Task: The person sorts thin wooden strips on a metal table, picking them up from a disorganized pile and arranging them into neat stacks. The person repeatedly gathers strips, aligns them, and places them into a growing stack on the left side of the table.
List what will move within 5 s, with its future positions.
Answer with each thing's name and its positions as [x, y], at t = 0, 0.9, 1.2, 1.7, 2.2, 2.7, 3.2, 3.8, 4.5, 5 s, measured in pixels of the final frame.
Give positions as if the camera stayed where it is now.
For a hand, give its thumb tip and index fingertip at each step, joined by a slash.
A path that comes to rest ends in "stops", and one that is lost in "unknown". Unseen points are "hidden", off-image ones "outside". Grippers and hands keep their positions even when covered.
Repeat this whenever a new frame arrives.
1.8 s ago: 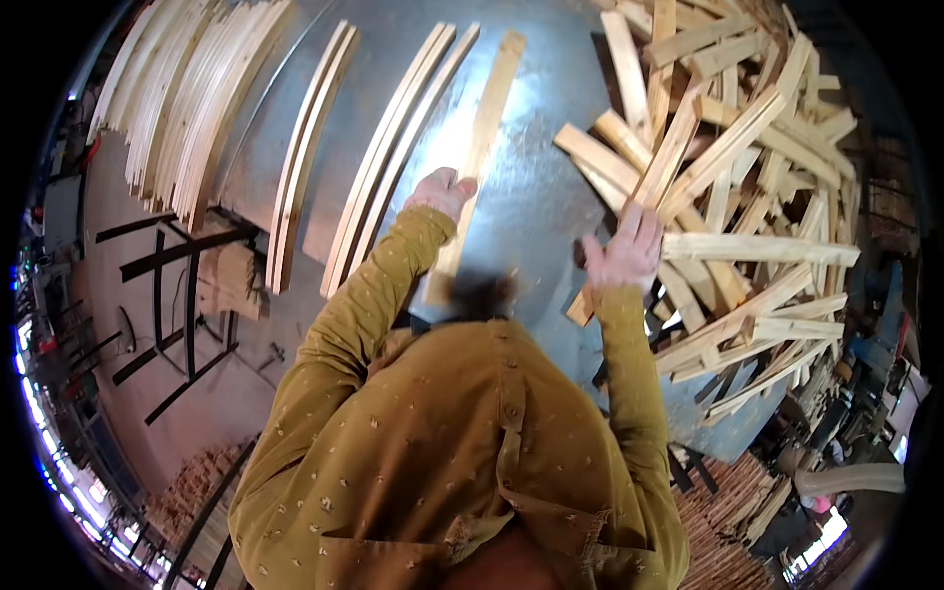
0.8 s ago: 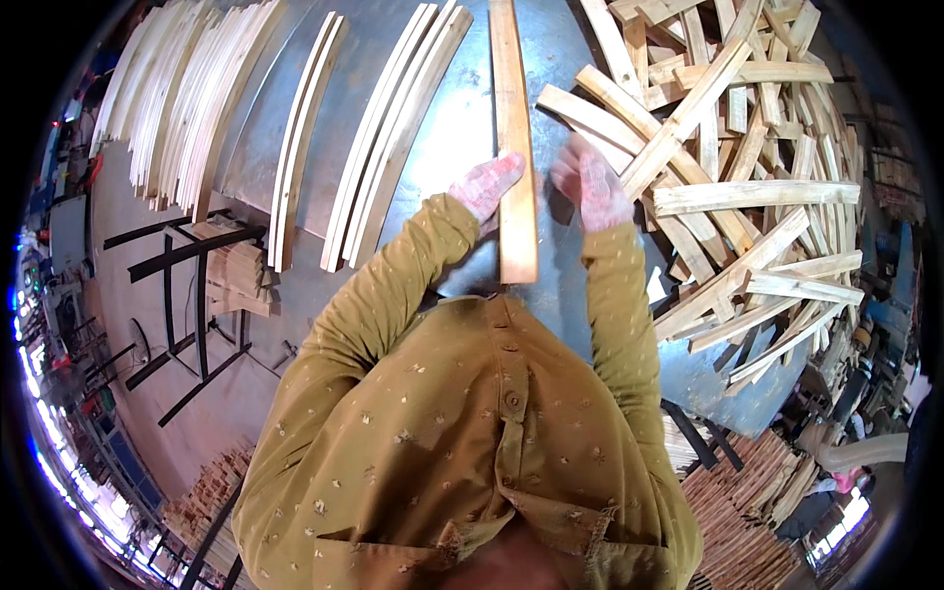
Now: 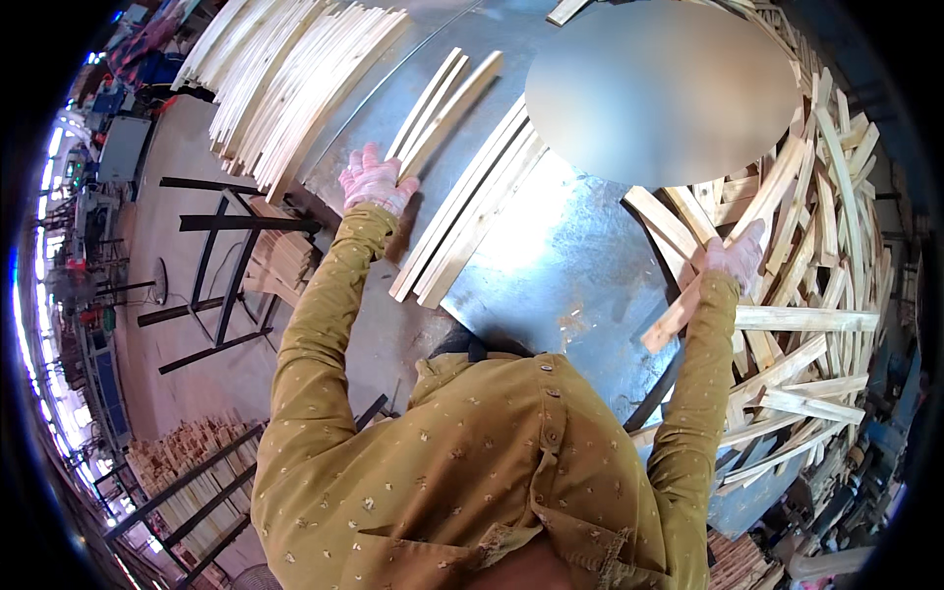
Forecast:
tan wooden strip: [425, 145] [413, 144] [413, 144] [413, 144] [413, 144] [413, 144] [413, 144] [353, 89] hidden hidden
knotty golden wooden strip: [733, 236] [714, 271] [655, 304] [600, 306] outside stops
pale wooden strip: [797, 319] [797, 319] [797, 319] [733, 369] [689, 302] [622, 203] [433, 121] [362, 89] [311, 60] hidden
flat wooden strip: [760, 381] [760, 381] [760, 381] [760, 381] [760, 381] [715, 189] [649, 190] [690, 22] stops
pale wooden strip: hidden hidden hidden hidden hidden hidden [720, 292] [720, 292] [708, 294] [617, 151]
left hand: [410, 185]/[388, 157] [521, 227]/[496, 160] [539, 287]/[529, 246] [436, 357]/[448, 340] outside [595, 256]/[614, 241] [394, 213]/[383, 196] [330, 187]/[300, 151] [324, 90]/[298, 90] [611, 211]/[614, 197]
right hand: [717, 239]/[765, 224] [681, 214]/[689, 213] [627, 291]/[665, 268] [725, 360]/[757, 345] [675, 307]/[703, 283] [721, 216]/[769, 192] [629, 195]/[625, 209] [619, 217]/[643, 182] [672, 263]/[675, 225] [739, 90]/[697, 67]

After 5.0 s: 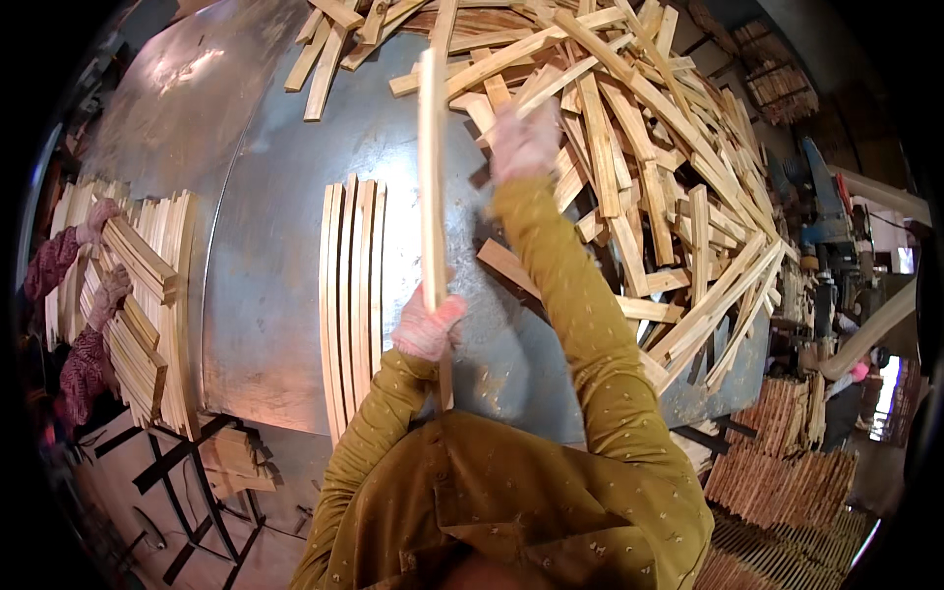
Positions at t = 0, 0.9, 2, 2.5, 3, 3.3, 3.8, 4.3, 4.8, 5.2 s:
flat wooden strip: [444, 29] [444, 29] [444, 29] [444, 29] [444, 29] [444, 29] [444, 29] [447, 50] [526, 327] [526, 327]
pale wooden strip: [432, 221] [421, 285] [371, 317] [386, 301] hidden hidden hidden hidden hidden hidden
tan wooden strip: [538, 91] [451, 271] [385, 310] [398, 300] hidden hidden hidden hidden hidden hidden
thin pale wooden strip: hidden [622, 149] [500, 310] [407, 298] [393, 293] hidden hidden hidden hidden hidden
flat wooden strip: hidden [542, 216] [542, 216] [519, 176] [426, 263] [395, 296] [386, 301] [386, 301] [386, 301] hidden
long pale wooden strip: hidden hidden hidden hidden [515, 56] [486, 64] [679, 68] [692, 188] [439, 208] [434, 261]
long pale wooden strip: hidden hidden hidden hidden [533, 46] [533, 46] [533, 46] [491, 48] [446, 268] [420, 294]
left hand: [456, 296]/[453, 272] [455, 329]/[423, 314] [402, 368]/[366, 345] [437, 370]/[398, 335] [448, 361]/[417, 338] [415, 378]/[394, 351] [433, 145]/[398, 104] [404, 127]/[398, 84] [459, 371]/[432, 347] [448, 412]/[428, 414]
right hand: [514, 99]/[462, 99] [600, 139]/[648, 166] [478, 239]/[489, 240] [534, 233]/[558, 214] [572, 63]/[599, 31] [544, 81]/[566, 60] [688, 184]/[717, 166] [675, 287]/[701, 280] [482, 319]/[486, 290] [447, 376]/[469, 340]

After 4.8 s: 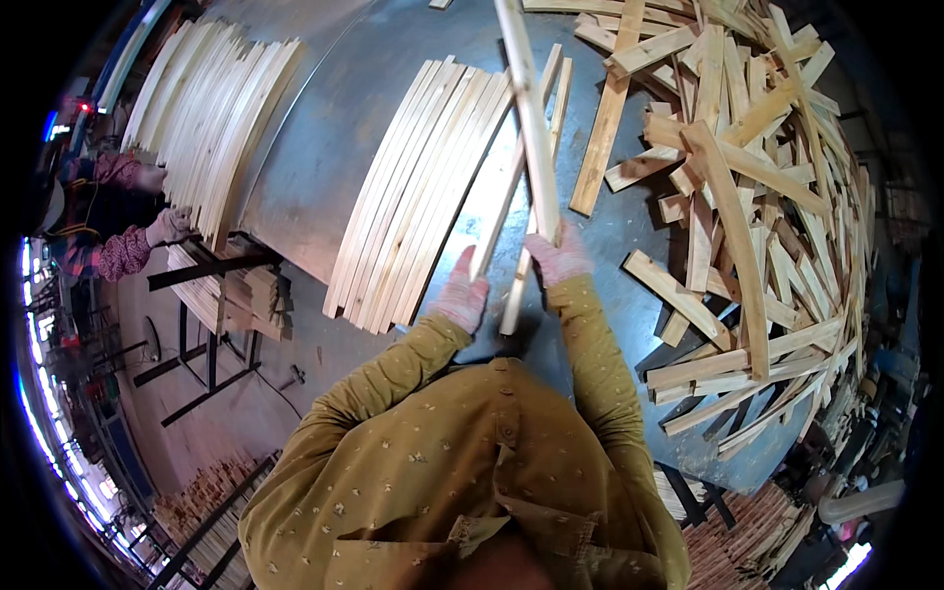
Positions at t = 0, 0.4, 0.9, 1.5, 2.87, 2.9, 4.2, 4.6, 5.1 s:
flat wooden strip: [534, 221] [534, 221] [551, 169] hidden hidden hidden hidden hidden hidden
long pale wooden strip: [529, 118] [508, 170] [483, 192] hidden hidden hidden hidden hidden hidden
long pale wooden strip: [510, 170] [478, 191] [469, 197] hidden hidden hidden hidden hidden hidden
orange-tinted wooden strip: [608, 111] [608, 111] [608, 111] [608, 111] [497, 199] [496, 202] [497, 208] [394, 196] [285, 174]
bundle of aligned wooden strips: [409, 192] [409, 192] [426, 193] [421, 198] [444, 201] [446, 202] [450, 195] [369, 187] [301, 168]
yellowish wooden strip: hidden hidden [372, 182] [369, 175] [316, 169] [316, 169] [323, 173] [271, 152] [213, 144]
left hand: [484, 282]/[470, 247] [455, 318]/[437, 314] [356, 242]/[332, 224] [348, 193]/[331, 180] [410, 166]/[384, 132] [414, 160]/[389, 124] [318, 217]/[303, 211] [270, 218]/[262, 213] [202, 187]/[201, 178]
right hand: [527, 236]/[546, 213] [471, 282]/[511, 260] [548, 254]/[582, 238] [590, 175]/[626, 157] [502, 158]/[526, 144] [498, 153]/[523, 139] [469, 209]/[507, 188] [361, 209]/[419, 171] [261, 182]/[317, 156]

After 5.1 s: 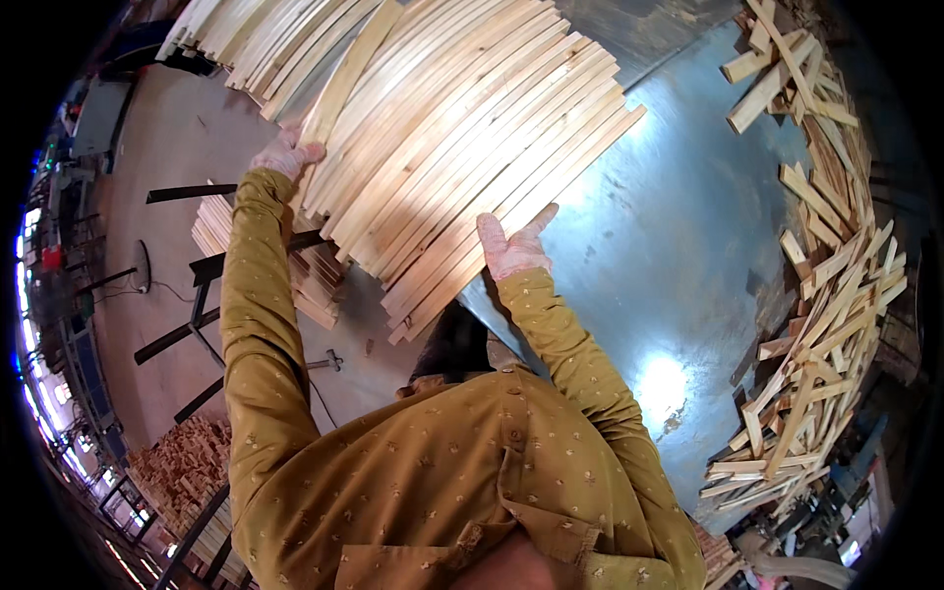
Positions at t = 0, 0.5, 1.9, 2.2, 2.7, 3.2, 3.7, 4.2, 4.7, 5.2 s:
orange-tinted wooden strip: [519, 221] [523, 179] hidden hidden hidden hidden hidden hidden hidden hidden
bundle of aligned wooden strips: [465, 170] [437, 146] [437, 146] [453, 153] [450, 152] [417, 121] [429, 127] [416, 97] stops
yellowish wooden strip: [342, 81] [332, 67] hidden [372, 118] [372, 118] [372, 118] [380, 104] hidden hidden hidden
pale wooden strip: hidden hidden hidden hidden [444, 141] [431, 105] hidden hidden hidden hidden
flat wooden strip: hidden hidden hidden hidden hidden hidden [479, 167] [591, 76] [400, 99] [394, 90]
left hand: [319, 148]/[309, 127] [316, 106]/[300, 96] outside [324, 223]/[272, 234] [312, 262]/[337, 252] [361, 254]/[341, 224] [312, 205]/[291, 167] [322, 182]/[311, 163] [321, 168]/[315, 148] [337, 173]/[313, 138]
right hand: [482, 218]/[561, 213] [503, 141]/[527, 150] [621, 69]/[629, 60] outside [527, 4]/outside outside [477, 141]/[543, 126] [590, 74]/[597, 62] [398, 101]/[393, 89] [389, 111]/[381, 90]

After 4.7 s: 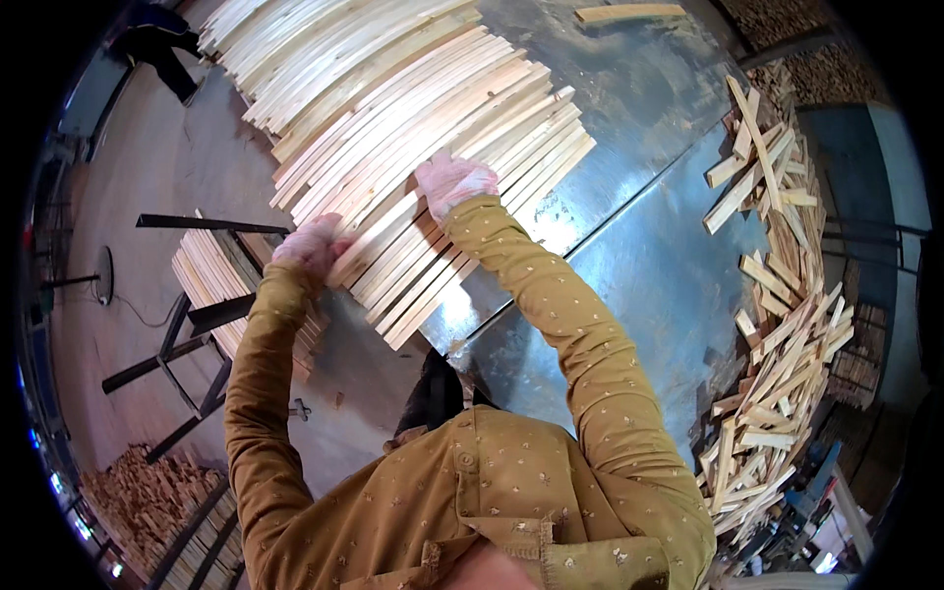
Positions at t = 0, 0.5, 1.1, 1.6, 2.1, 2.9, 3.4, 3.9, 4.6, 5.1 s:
golden wooden strip: hidden hidden [725, 464] [695, 431] [679, 414] [683, 368] [646, 397] stops
pale wooden strip: hidden hidden hidden [759, 433] [702, 419] [634, 496] [634, 496] [634, 496] [636, 496] [686, 425]
knotty golden wooden strip: hidden hidden hidden hidden hidden [739, 427] [673, 342] [672, 384] [661, 397] [638, 389]
flat wooden strip: hidden hidden hidden hidden [786, 458] [786, 458] [784, 437] [773, 439] [790, 275] hidden
left hand: [346, 243]/[339, 219] [365, 253]/[340, 210] [522, 320]/[516, 272] [700, 454]/[698, 430] [673, 441]/[668, 440] [683, 381]/[681, 350] [647, 373]/[647, 350] [641, 413]/[655, 385] [764, 298]/[761, 260] [616, 421]/[609, 400]
right hand: [438, 194]/[431, 178] [433, 206]/[425, 181] [708, 448]/[733, 445] [751, 445]/[778, 443] [705, 460]/[704, 454] [725, 428]/[752, 405] [767, 407]/[774, 428] [749, 428]/[746, 424] [625, 506]/[641, 480] [651, 470]/[652, 447]

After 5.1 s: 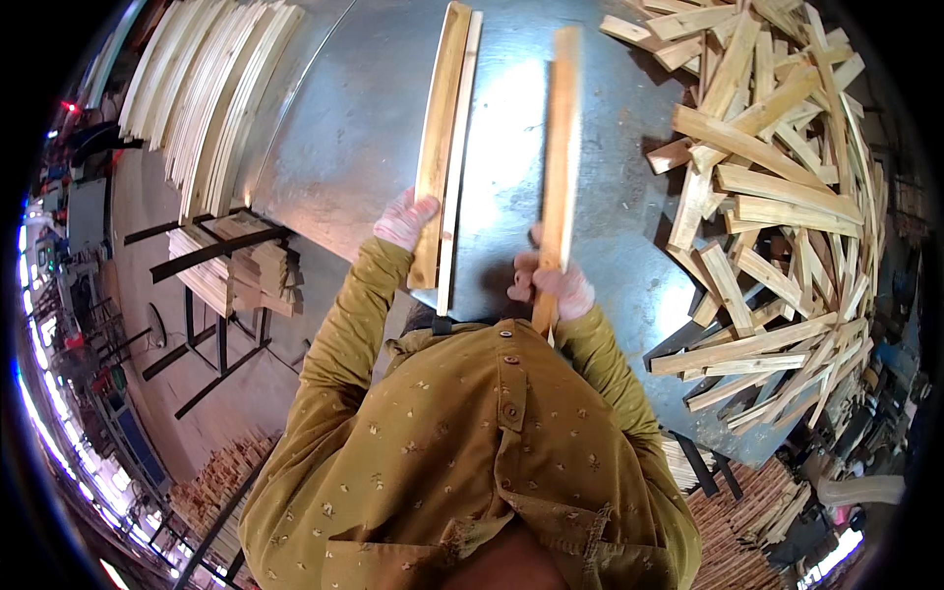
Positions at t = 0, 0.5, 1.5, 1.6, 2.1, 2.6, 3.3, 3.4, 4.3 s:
golden wooden strip: [459, 155] [413, 134] [386, 136] [386, 136] [386, 136] [421, 121] [405, 140] stops
pale wooden strip: [561, 177] [455, 160] [277, 133] [244, 103] [219, 121] stops
knotty golden wooden strip: [435, 147] [387, 157] [416, 153] [416, 153] [452, 146] [429, 130] [415, 145] stops
pair of wooden strips: [789, 199] [789, 199] [789, 199] [789, 199] [789, 199] [789, 199] [765, 215] [778, 237] [556, 151]
orange-tinted wooden strip: [745, 145] [745, 145] [745, 145] [745, 145] [745, 145] [745, 145] [710, 181] [714, 213] [470, 166]
left hand: [434, 201]/[433, 185] [404, 203]/[430, 195] [288, 150]/[279, 143] [239, 132]/[229, 128] [361, 199]/[346, 149] [393, 212]/[377, 176] [651, 202]/[654, 156] [624, 261]/[613, 240] [453, 241]/[462, 226]
right hand: [538, 270]/[533, 234] [449, 202]/[477, 166] [472, 111]/[487, 51] [443, 147]/[498, 103] [460, 173]/[459, 162] [607, 180]/[635, 171] [704, 270]/[704, 247] [703, 278]/[727, 261] [519, 224]/[562, 218]

